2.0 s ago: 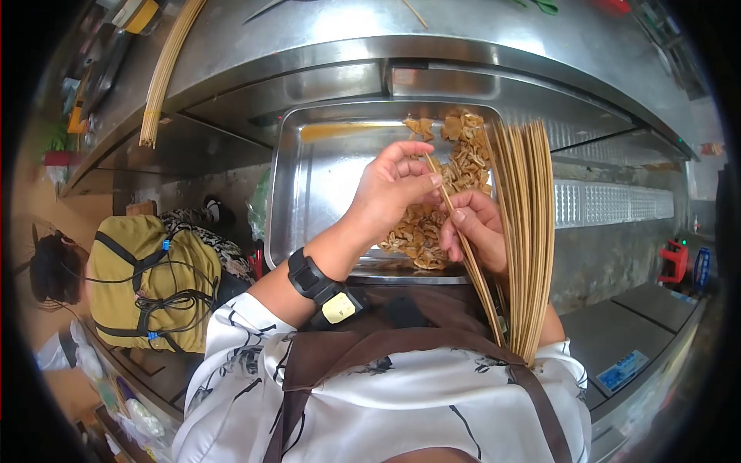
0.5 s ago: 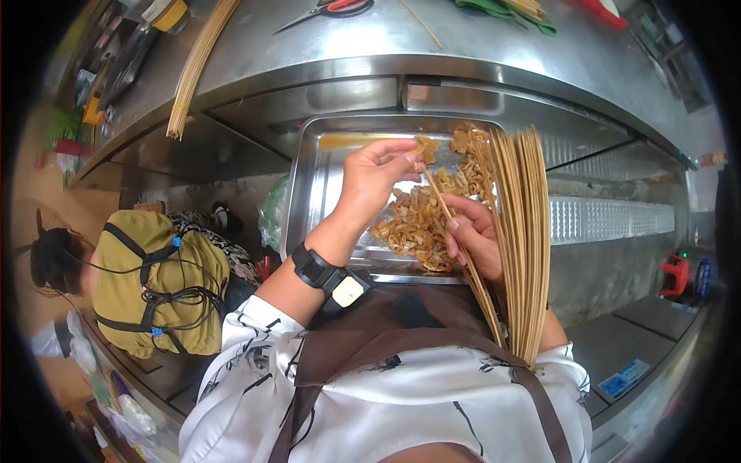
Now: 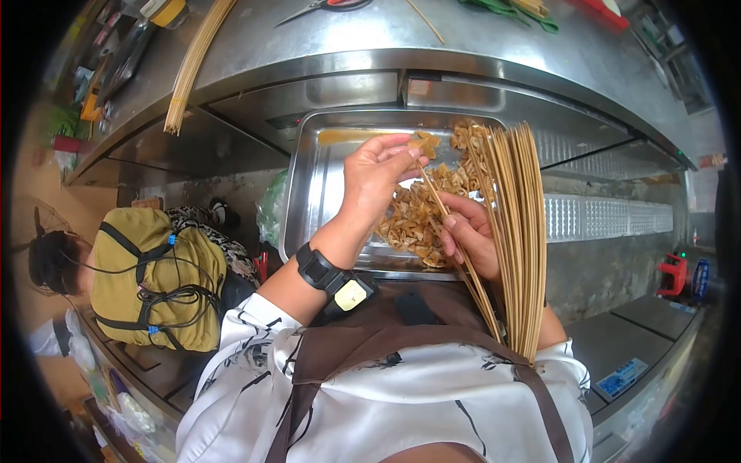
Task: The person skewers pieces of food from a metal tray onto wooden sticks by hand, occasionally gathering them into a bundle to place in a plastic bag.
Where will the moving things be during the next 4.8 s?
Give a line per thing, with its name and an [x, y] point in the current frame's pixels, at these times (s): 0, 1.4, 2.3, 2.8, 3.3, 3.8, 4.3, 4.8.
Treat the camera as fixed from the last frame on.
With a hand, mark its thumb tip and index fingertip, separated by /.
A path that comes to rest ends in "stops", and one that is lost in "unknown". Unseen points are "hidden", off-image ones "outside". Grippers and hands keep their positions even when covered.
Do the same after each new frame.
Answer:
large bundle of wooden skewers: [520, 235] [526, 235] [521, 232] [520, 231] [520, 226] [495, 223] [493, 221] [524, 220]
brown food slice: [425, 145] [431, 162] [436, 173] [443, 184] [439, 178] hidden hidden hidden
left hand: [415, 151]/[410, 138] [426, 145]/[432, 144] [426, 159]/[436, 163] [437, 172]/[440, 175] [438, 174]/[435, 178] [431, 159]/[428, 134] [441, 155]/[436, 140] [432, 168]/[432, 151]
right hand: [450, 219]/[434, 194] [459, 215]/[445, 189] [456, 211]/[463, 206] [456, 208]/[460, 204] [449, 222]/[444, 203] [426, 224]/[416, 225] [427, 214]/[416, 213] [461, 192]/[440, 190]

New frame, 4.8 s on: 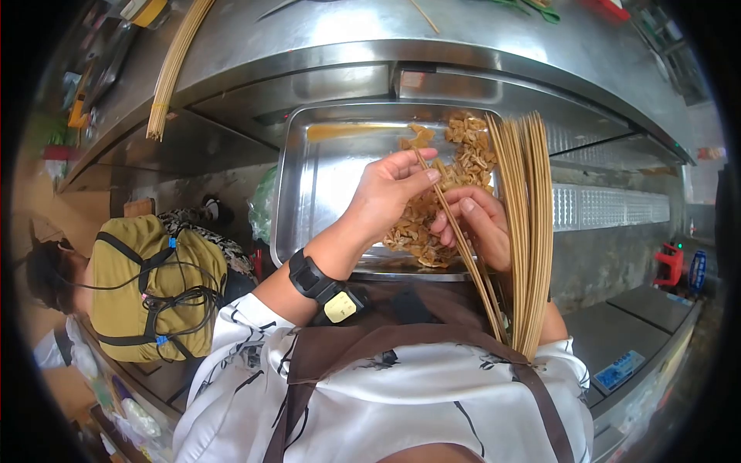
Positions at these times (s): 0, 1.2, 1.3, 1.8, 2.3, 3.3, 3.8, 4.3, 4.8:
large bundle of wooden skewers: [528, 229] [529, 232] [528, 235] [526, 237] [516, 237] stops
single wooden skewer: [461, 241] [472, 247] [471, 249] [470, 253] [459, 247] [456, 252] stops
brown food slice: [416, 142] [419, 155] [420, 154] [423, 155] [409, 153] [403, 156] [399, 156] [408, 165] [408, 164]
left hand: [435, 174]/[433, 153] [408, 157]/[414, 153] [408, 157]/[416, 157] [419, 151]/[423, 142] [405, 152]/[411, 139] [399, 157]/[399, 144] [396, 161]/[395, 146] [406, 170]/[405, 157] [399, 156]/[404, 148]
right hand: [464, 199]/[443, 196] [460, 210]/[449, 182] [459, 212]/[447, 181] [457, 220]/[444, 182] [448, 222]/[434, 188] [444, 226]/[429, 192] stops

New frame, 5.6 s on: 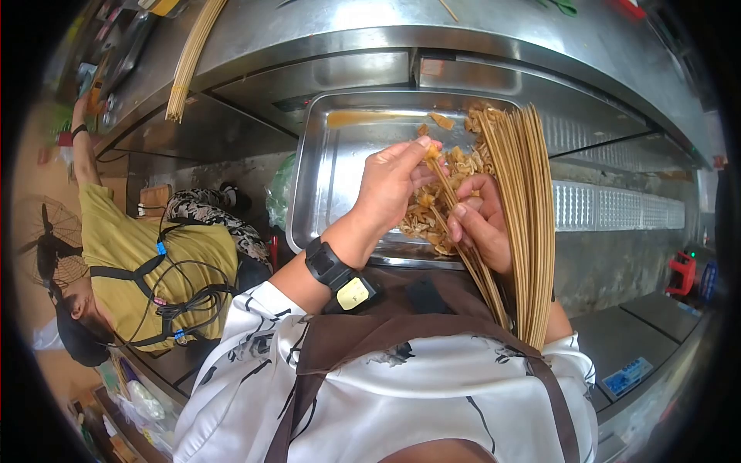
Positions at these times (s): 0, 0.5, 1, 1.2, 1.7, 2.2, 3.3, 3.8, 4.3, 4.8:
large bundle of wooden skewers: [528, 222] [529, 222] [541, 219] [565, 223] [534, 228] [551, 225] [549, 226] [547, 234] [543, 228] [543, 226]
single wooden skewer: [471, 238] [476, 246] [481, 251] [487, 262] hidden hidden hidden hidden hidden hidden
brown food slice: [432, 152] [446, 168] [445, 175] [452, 171] hidden hidden hidden hidden hidden hidden
brown food slice: [441, 120] [441, 120] [441, 120] [441, 120] [441, 120] [441, 120] [422, 123] [417, 142] [431, 140] [433, 140]
left hand: [424, 141]/[439, 149] [436, 156]/[451, 164] [441, 166]/[445, 172] [447, 162]/[448, 174] [490, 145]/[483, 131] [455, 157]/[448, 137] [420, 124]/[418, 115] [415, 140]/[423, 132] [431, 141]/[434, 129] [428, 138]/[432, 130]
right hand: [460, 207]/[455, 193] [463, 204]/[467, 203] [465, 210]/[464, 194] [475, 233]/[463, 217] [455, 221]/[441, 214] [486, 195]/[465, 191] [479, 209]/[467, 176] [478, 211]/[464, 176] [469, 213]/[459, 180] [466, 214]/[457, 177]

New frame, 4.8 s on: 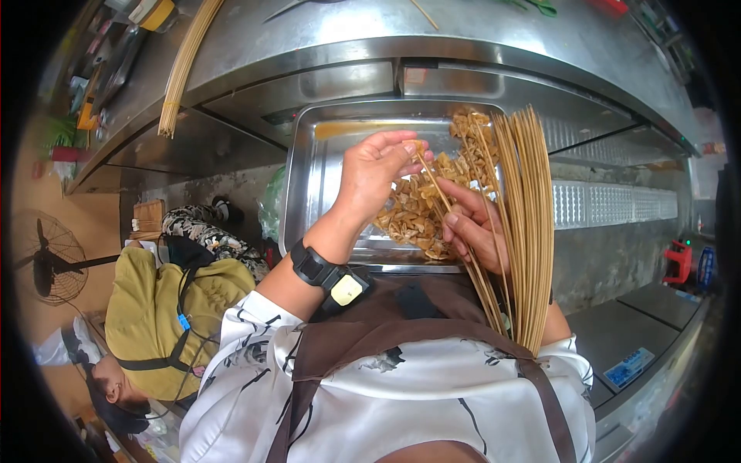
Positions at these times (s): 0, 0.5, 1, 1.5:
brown food slice: [417, 147] [426, 166] [420, 158] [422, 161]
left hand: [412, 146]/[417, 137] [423, 162]/[429, 149] [415, 147]/[425, 145] [415, 149]/[430, 151]

